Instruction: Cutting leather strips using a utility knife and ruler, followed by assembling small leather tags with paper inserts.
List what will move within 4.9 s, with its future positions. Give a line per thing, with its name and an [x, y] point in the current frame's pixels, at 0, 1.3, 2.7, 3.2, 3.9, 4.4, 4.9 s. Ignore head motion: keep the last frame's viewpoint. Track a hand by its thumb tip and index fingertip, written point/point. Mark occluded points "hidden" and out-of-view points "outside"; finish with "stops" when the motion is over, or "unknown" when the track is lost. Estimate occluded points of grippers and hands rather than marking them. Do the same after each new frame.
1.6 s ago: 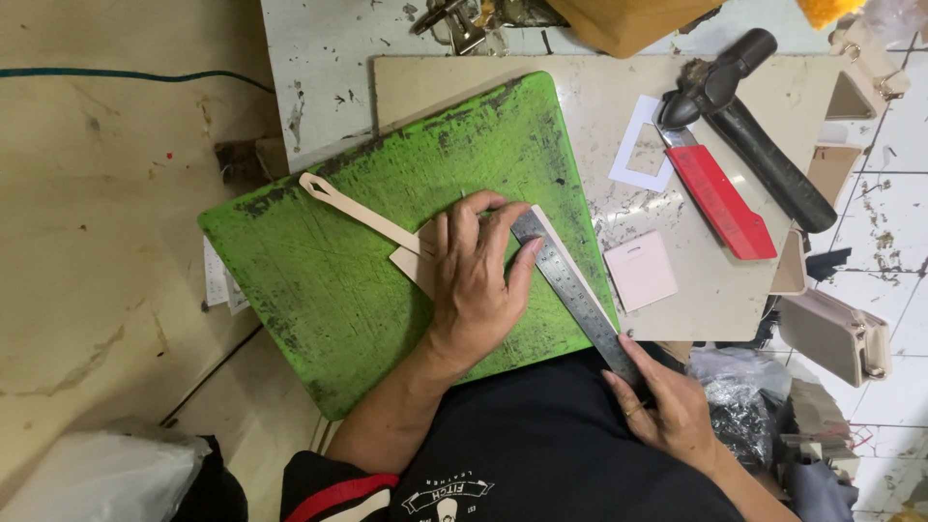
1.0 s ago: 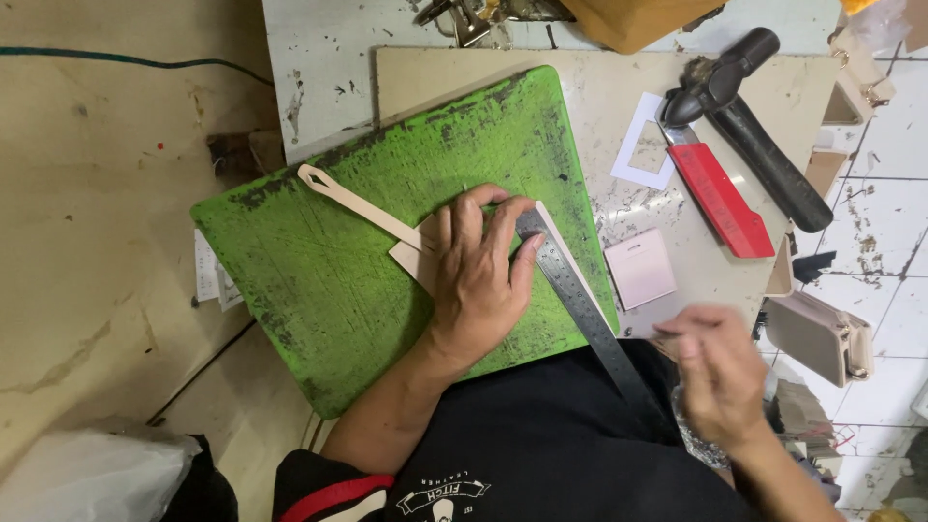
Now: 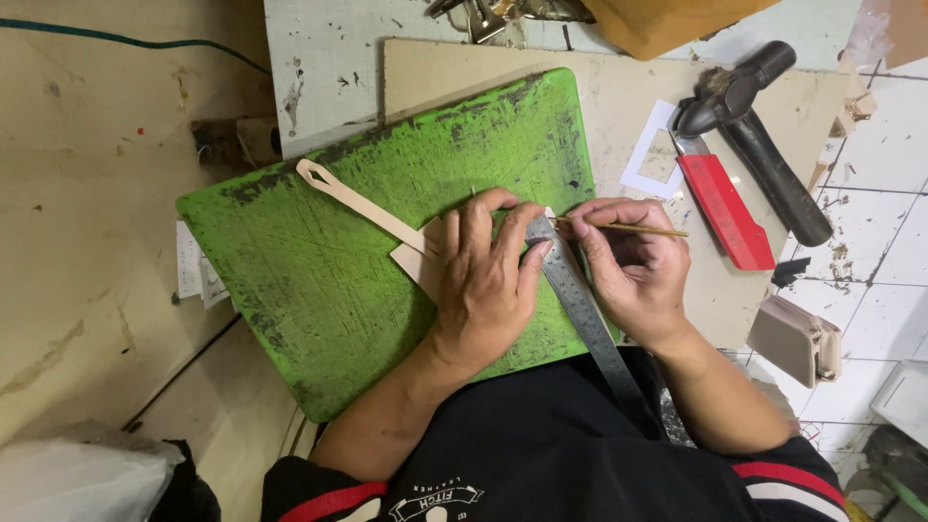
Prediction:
steel ruler: [597, 336] [601, 344] [601, 350] stops
plain beige leather strip: [577, 267] [557, 229] [585, 282] stops
thin brass marking pen: [621, 226] [614, 239] [624, 416] [623, 411] [648, 271] [643, 277] [641, 281]
left hand: [550, 245]/[541, 208] [527, 260]/[521, 246] [561, 270]/[539, 240] [558, 269]/[532, 236] [554, 268]/[538, 243] stops
right hand: [575, 226]/[587, 225] [579, 233]/[580, 228] [602, 391]/[621, 361] [597, 395]/[618, 360] [602, 274]/[617, 268] [594, 273]/[610, 273] [596, 274]/[609, 275]

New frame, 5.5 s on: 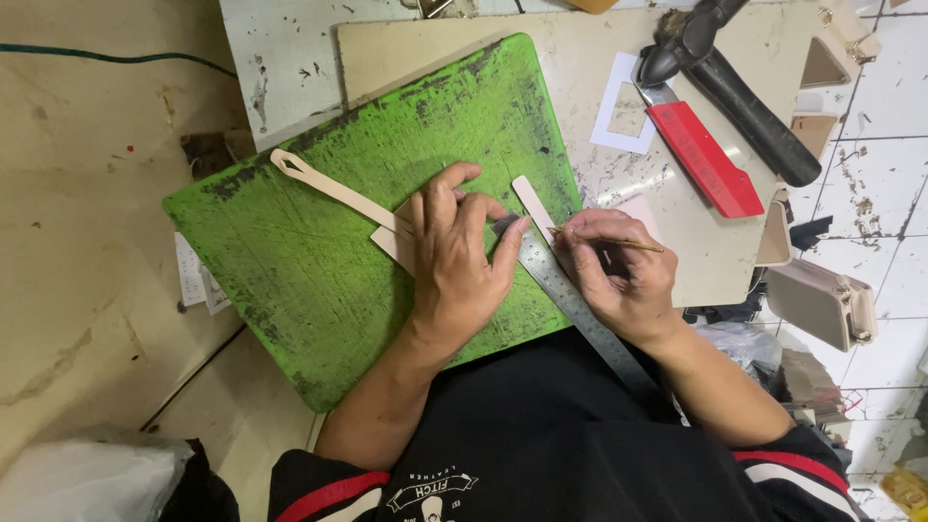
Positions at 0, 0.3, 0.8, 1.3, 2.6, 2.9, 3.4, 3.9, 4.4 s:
steel ruler: [592, 328] [591, 325] [591, 325] [591, 325] [601, 312] [597, 306] stops
thin brass marking pen: [610, 241] [614, 240] [608, 240] [606, 241] [623, 375] stops
left hand: [524, 220]/[498, 226] [522, 220]/[510, 203] [518, 221]/[517, 199] [520, 221]/[518, 195] [536, 242]/[514, 206] [548, 250]/[525, 207] [552, 249]/[527, 202] stops
right hand: [572, 236]/[575, 230] [571, 233]/[579, 231] [572, 236]/[577, 232] [572, 237]/[574, 233] [602, 356]/[607, 322] stops

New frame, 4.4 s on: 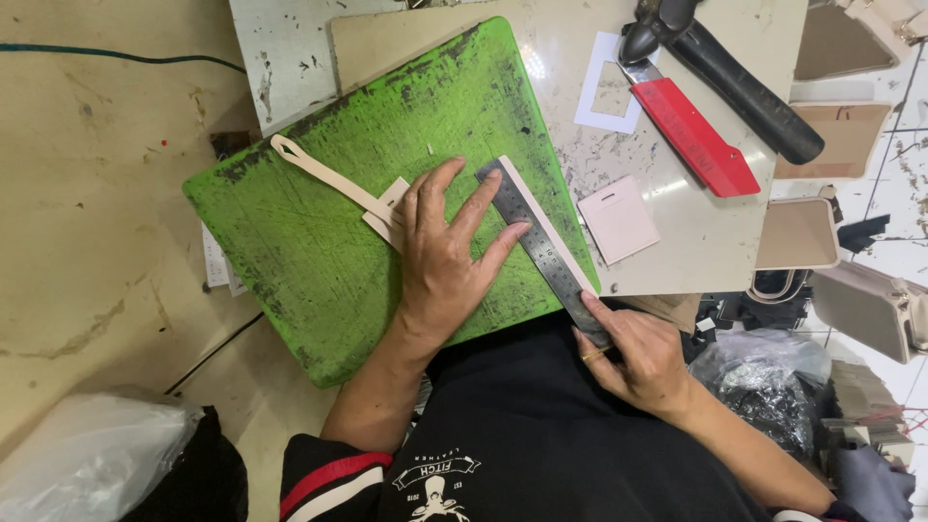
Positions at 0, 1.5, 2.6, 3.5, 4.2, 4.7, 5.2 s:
steel ruler: [563, 280] [550, 286] [550, 285] [576, 267] [617, 225] [623, 214] [611, 214]
plain beige leather strip: [551, 225] [551, 225] [551, 225] [551, 225] [537, 204] [537, 237] [493, 167]
thin brass marking pen: [597, 352] [539, 187] [545, 217] hidden hidden hidden hidden
left hand: [522, 226]/[494, 178] [512, 229]/[492, 180] [514, 226]/[491, 181] [494, 223]/[464, 181] [545, 242]/[516, 218] [514, 250]/[520, 245] [501, 161]/[496, 165]
right hand: [582, 335]/[583, 302] [540, 190]/[529, 185] [552, 222]/[543, 222] [612, 332]/[618, 293] [638, 297]/[653, 250] [647, 291]/[659, 246] [633, 293]/[652, 252]

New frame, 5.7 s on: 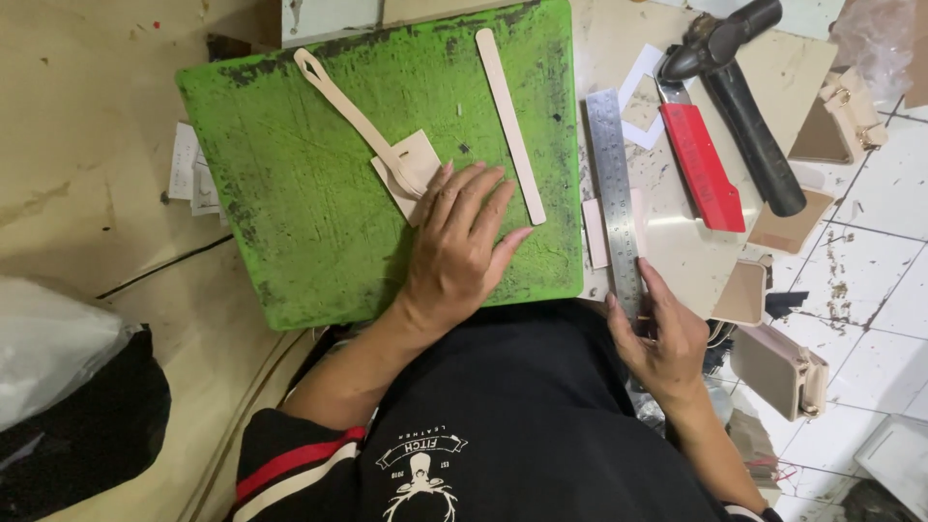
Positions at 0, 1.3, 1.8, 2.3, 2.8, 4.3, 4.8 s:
steel ruler: [619, 213] [545, 246] [547, 243] [546, 241] [546, 241] [548, 248] [547, 252]
thin brass marking pen: hidden hidden hidden hidden hidden [646, 193] [660, 172]
red utility knife: [699, 160] [699, 160] [699, 160] [699, 160] [699, 160] [691, 141] [694, 170]
left hand: [531, 230]/[510, 185] [538, 227]/[523, 175] stops
right hand: [615, 299]/[642, 263] [556, 317]/[567, 280] [558, 317]/[570, 279] [557, 316]/[568, 279] [560, 315]/[569, 277] [653, 180]/[664, 158] [684, 195]/[705, 147]

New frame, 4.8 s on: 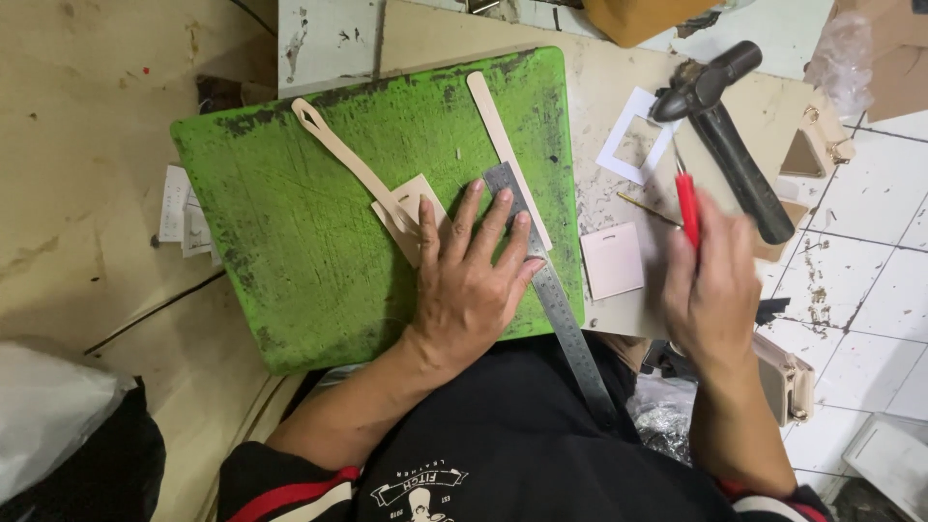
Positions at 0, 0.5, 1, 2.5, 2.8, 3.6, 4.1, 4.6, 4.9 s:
steel ruler: [551, 293] [541, 279] [538, 277] [538, 284] [540, 285] [541, 287] [539, 282] stops
red utility knife: [687, 207] [563, 260] [557, 255] [564, 272] [568, 280] [572, 289] [560, 253] [556, 250] [554, 249]
right hand: [681, 235]/[699, 189] [563, 309]/[578, 264] [558, 304]/[572, 261] [581, 340]/[576, 283] [578, 350]/[580, 292] [586, 351]/[585, 297] [567, 308]/[574, 262] stops

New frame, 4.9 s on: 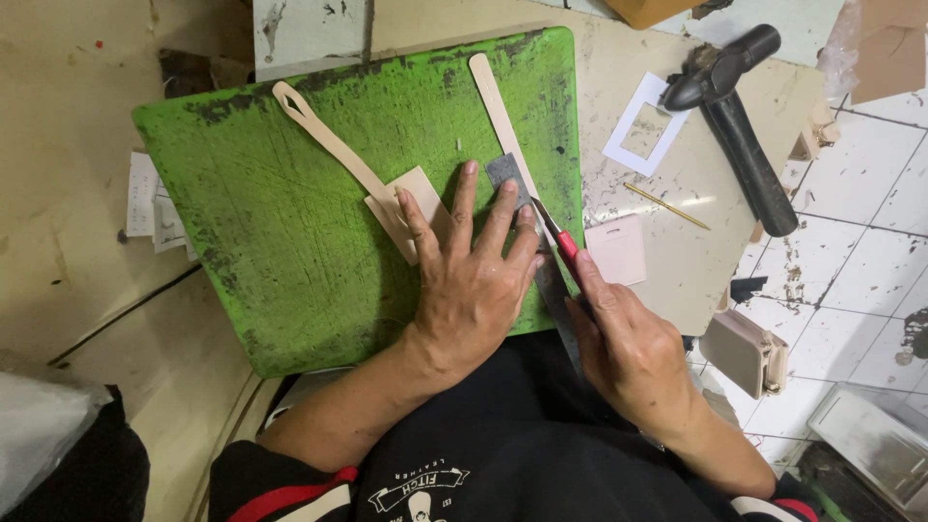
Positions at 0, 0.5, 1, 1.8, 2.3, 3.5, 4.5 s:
steel ruler: [551, 286] [555, 290] [557, 291] [558, 301] [631, 239] [716, 187] [716, 187]
plain beige leather strip: [510, 142] [510, 142] [510, 142] [510, 142] [510, 142] [550, 161] [540, 201]
red utility knife: [568, 249] [568, 245] [579, 273] [583, 288] [669, 331] [694, 238] [694, 238]
left hand: [538, 258]/[532, 218] [544, 250]/[532, 224] [542, 253]/[534, 220] [546, 258]/[534, 214] [508, 204]/[509, 179] [580, 203]/[557, 198] [582, 287]/[581, 298]
right hand: [575, 306]/[584, 258] [586, 318]/[579, 252] [596, 349]/[592, 280] [596, 352]/[594, 294] [622, 318]/[672, 297] [555, 282]/[555, 268] [580, 283]/[573, 285]

